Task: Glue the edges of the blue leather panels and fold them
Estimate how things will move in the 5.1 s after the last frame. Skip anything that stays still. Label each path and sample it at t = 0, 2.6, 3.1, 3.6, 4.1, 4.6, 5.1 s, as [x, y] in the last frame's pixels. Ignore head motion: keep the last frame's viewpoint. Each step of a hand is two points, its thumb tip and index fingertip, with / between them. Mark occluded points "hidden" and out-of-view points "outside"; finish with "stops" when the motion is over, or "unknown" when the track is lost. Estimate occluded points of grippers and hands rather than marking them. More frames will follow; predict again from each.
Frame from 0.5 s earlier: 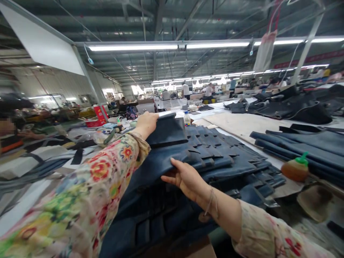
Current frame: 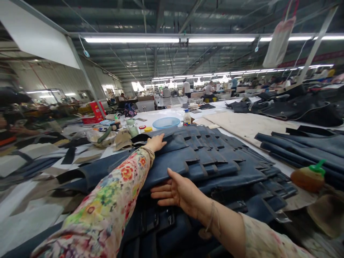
blue leather panel with black seam: [164, 159] [158, 151] [158, 151] hidden hidden hidden hidden
blue leather panel with black seam: hidden hidden hidden [50, 120] [154, 134] [163, 140] [159, 140]

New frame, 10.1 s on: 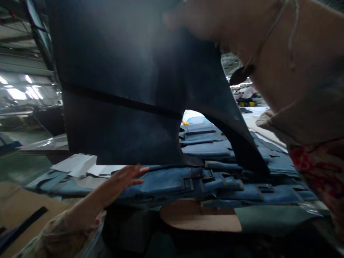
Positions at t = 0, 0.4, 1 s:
blue leather panel with black seam: hidden [160, 91] [193, 131]
left hand: [144, 167]/[146, 162] [121, 99]/[116, 92] [191, 110]/[191, 110]

